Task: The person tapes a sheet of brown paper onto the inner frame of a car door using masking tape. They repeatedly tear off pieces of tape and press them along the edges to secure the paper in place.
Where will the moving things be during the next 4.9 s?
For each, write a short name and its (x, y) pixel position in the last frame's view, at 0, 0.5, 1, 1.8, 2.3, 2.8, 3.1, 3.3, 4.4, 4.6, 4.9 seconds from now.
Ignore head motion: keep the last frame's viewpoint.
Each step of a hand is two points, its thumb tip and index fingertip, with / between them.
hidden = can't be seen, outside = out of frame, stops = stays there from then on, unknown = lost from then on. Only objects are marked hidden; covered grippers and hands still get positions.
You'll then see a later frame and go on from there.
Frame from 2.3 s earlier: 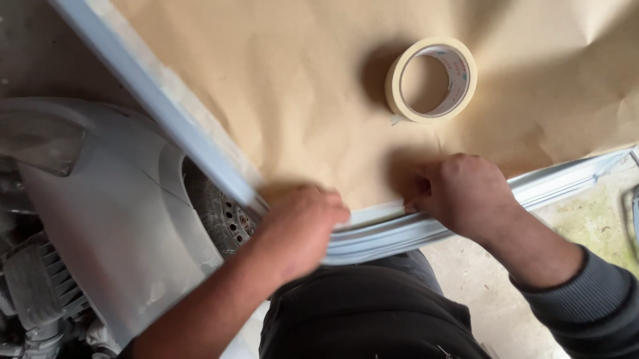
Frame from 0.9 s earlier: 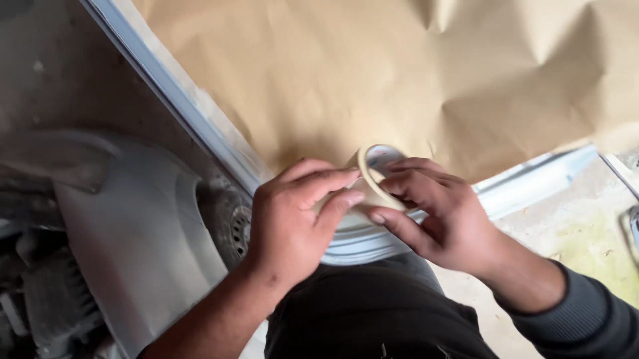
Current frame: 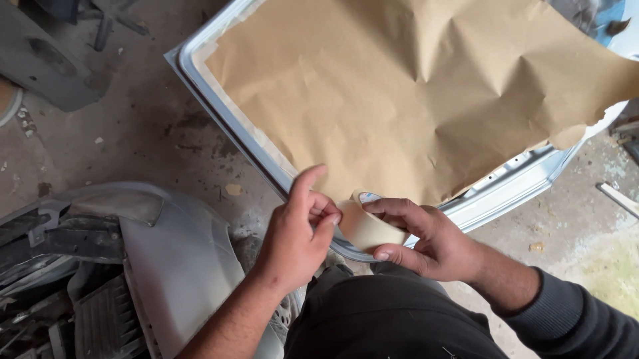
roll of masking tape: (371, 221) (373, 223) (371, 217) (408, 193) (452, 162) (428, 129) stops
strip of masking tape: hidden hidden hidden (387, 167) (311, 170) (388, 183) (382, 188) (383, 184) (399, 201) (399, 204) (381, 208)
left hand: (331, 221)/(323, 172) (332, 220)/(341, 211) (340, 206)/(342, 203) (311, 201)/(309, 201) (255, 190)/(249, 190) (340, 215)/(337, 211) (330, 211)/(325, 202) (332, 204)/(313, 181) (354, 235)/(357, 220) (358, 236)/(363, 221) (335, 239)/(343, 220)
right hand: (378, 254)/(367, 208) (379, 260)/(369, 216) (370, 247)/(364, 188) (396, 221)/(403, 225) (432, 193)/(450, 171) (382, 208)/(384, 184) (385, 223)/(382, 216) (389, 222)/(387, 215) (401, 219)/(403, 217) (403, 219)/(405, 217) (387, 229)/(388, 229)

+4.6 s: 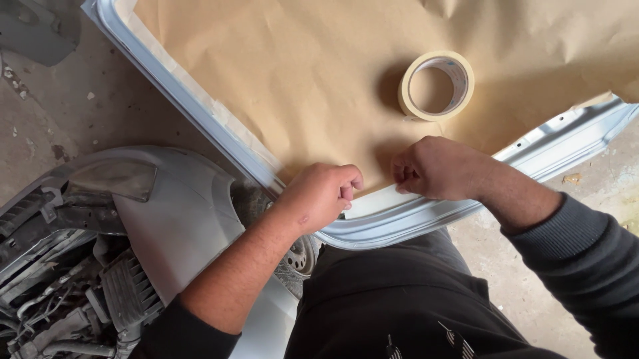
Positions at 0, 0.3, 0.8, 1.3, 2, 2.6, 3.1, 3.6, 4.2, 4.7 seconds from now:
strip of masking tape: (373, 201) (351, 207) (345, 205) (330, 204) (340, 205) (331, 204) stops
left hand: (347, 208)/(354, 192) (323, 210)/(333, 189) (321, 189)/(335, 181) (311, 182)/(320, 175) (322, 209)/(317, 183) (306, 186)/(303, 175) (323, 213)/(317, 200) (306, 187)/(312, 182) (300, 193)/(307, 186) (313, 190)/(298, 190)
right hand: (400, 190)/(405, 186) (379, 202)/(382, 201) (377, 202)/(377, 199) (352, 209)/(354, 205) (357, 200)/(360, 197) (394, 198)/(396, 189) (373, 185)/(386, 179) (323, 193)/(340, 182) (347, 211)/(361, 188) (404, 186)/(412, 177)

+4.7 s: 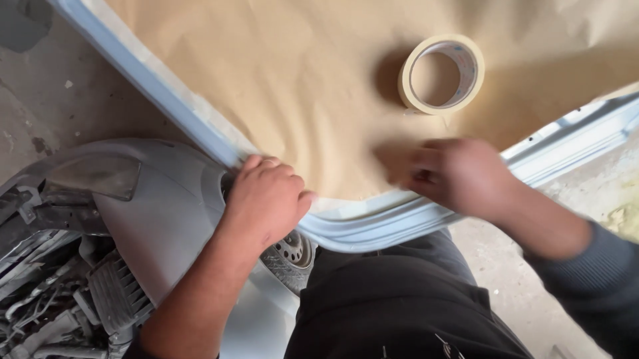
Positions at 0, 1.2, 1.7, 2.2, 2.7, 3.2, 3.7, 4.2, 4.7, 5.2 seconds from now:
roll of masking tape: (441, 75) (432, 80) (342, 230) (329, 244) (322, 247) (319, 243) (315, 238) (351, 226) (426, 115) (431, 113)
short strip of masking tape: hidden hidden hidden hidden hidden hidden hidden (305, 215) (309, 179) (326, 195)
left hand: (311, 194)/(295, 194) (252, 173)/(265, 158) (335, 238)/(309, 202) (314, 245)/(310, 242) (302, 244)/(299, 213) (296, 240)/(278, 201) (294, 214)/(293, 211) (282, 209)/(283, 203) (289, 177)/(290, 169) (305, 190)/(312, 182)
right hand: (410, 189)/(419, 179) (429, 114)/(433, 106) (349, 251)/(359, 239) (343, 256)/(348, 242) (342, 248)/(348, 234) (334, 237)/(340, 234) (322, 271)/(330, 238) (333, 214)/(336, 213) (398, 143)/(382, 114) (334, 195)/(331, 181)

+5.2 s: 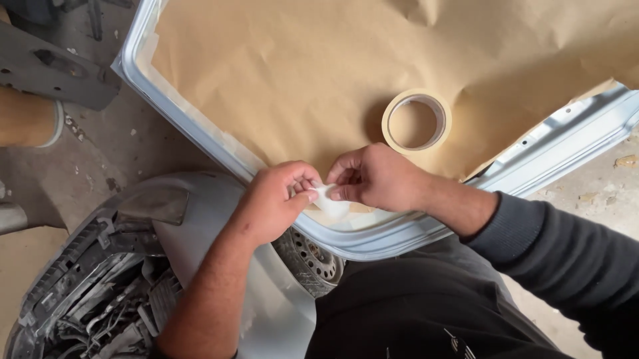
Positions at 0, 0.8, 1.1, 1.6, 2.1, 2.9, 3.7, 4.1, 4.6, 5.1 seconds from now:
short strip of masking tape: (330, 200) (329, 205) (329, 207) (329, 218) (321, 229) (302, 232) (294, 233) (300, 214) (327, 191) (320, 194)
small scrap of masking tape: hidden hidden hidden hidden (375, 154) (366, 212) (368, 204) (368, 204) hidden hidden
left hand: (310, 197)/(317, 189) (300, 206)/(289, 160) (314, 211)/(311, 175) (324, 221)/(316, 186) (319, 235)/(304, 190) (298, 239)/(287, 197) (292, 240)/(278, 198) (290, 216)/(279, 184) (309, 187)/(313, 160) (302, 187)/(305, 175)
right hand: (338, 200)/(335, 188) (348, 200)/(347, 198) (341, 205)/(349, 202) (323, 208)/(321, 193) (367, 148)/(374, 143) (371, 211)/(368, 210) (385, 210)/(397, 189) (389, 198)/(406, 193) (346, 197)/(345, 192) (333, 203)/(339, 192)

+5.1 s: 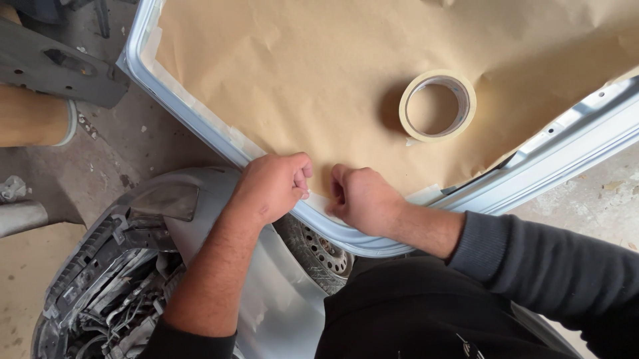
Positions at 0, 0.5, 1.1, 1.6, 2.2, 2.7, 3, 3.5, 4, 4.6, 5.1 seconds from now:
roll of masking tape: (437, 106) (437, 106) (437, 106) (437, 106) (437, 106) (411, 124) (523, 330) outside outside outside outside
short strip of masking tape: (318, 202) (317, 198) (297, 181) (297, 181) (297, 181) hidden hidden hidden hidden hidden hidden
left hand: (300, 195)/(303, 182) (303, 191)/(304, 177) (281, 163)/(289, 153) (256, 230)/(251, 213) (266, 245)/(263, 232) (342, 244)/(332, 218) (456, 268)/(438, 210) (532, 269)/(539, 263) (521, 292)/(517, 264) (363, 327)/(356, 325) (354, 335)/(354, 299)
right hand: (332, 210)/(338, 199) (335, 202)/(328, 196) (321, 193)/(332, 186) (341, 192)/(345, 175) (321, 152)/(334, 141) (442, 118)/(443, 107) (501, 272)/(497, 258) (610, 303)/(592, 280) (617, 315)/(598, 291) outside outside/(412, 357)

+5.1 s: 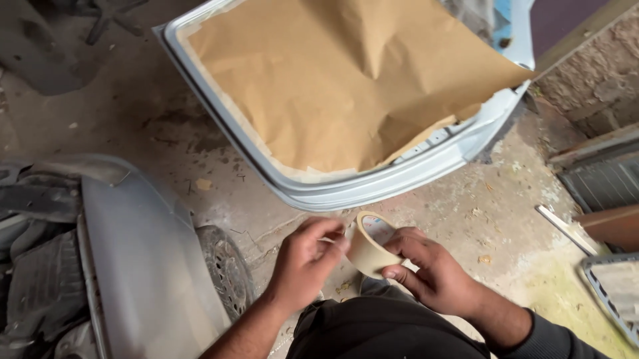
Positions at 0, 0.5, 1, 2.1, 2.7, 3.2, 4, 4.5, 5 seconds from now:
roll of masking tape: (375, 244) (528, 257) (633, 259) (614, 249) (501, 240) (390, 161) (335, 79) stops
long strip of masking tape: hidden hidden hidden hidden (426, 241) (314, 211) (255, 231) (275, 215) (278, 210)
left hand: (346, 244)/(347, 226) (429, 258)/(433, 249) (461, 250)/(456, 256) (486, 240)/(485, 242) (414, 245)/(411, 252) (282, 221)/(276, 223) (250, 233)/(227, 228) (267, 214)/(251, 210) (271, 209)/(255, 203)
right hand: (383, 275)/(383, 264) (485, 281)/(478, 269) (547, 277)/(536, 266) (541, 267)/(537, 252) (460, 262)/(436, 215) (383, 233)/(379, 225) (393, 162)/(375, 165) (394, 164)/(390, 171) (382, 178)/(376, 182)

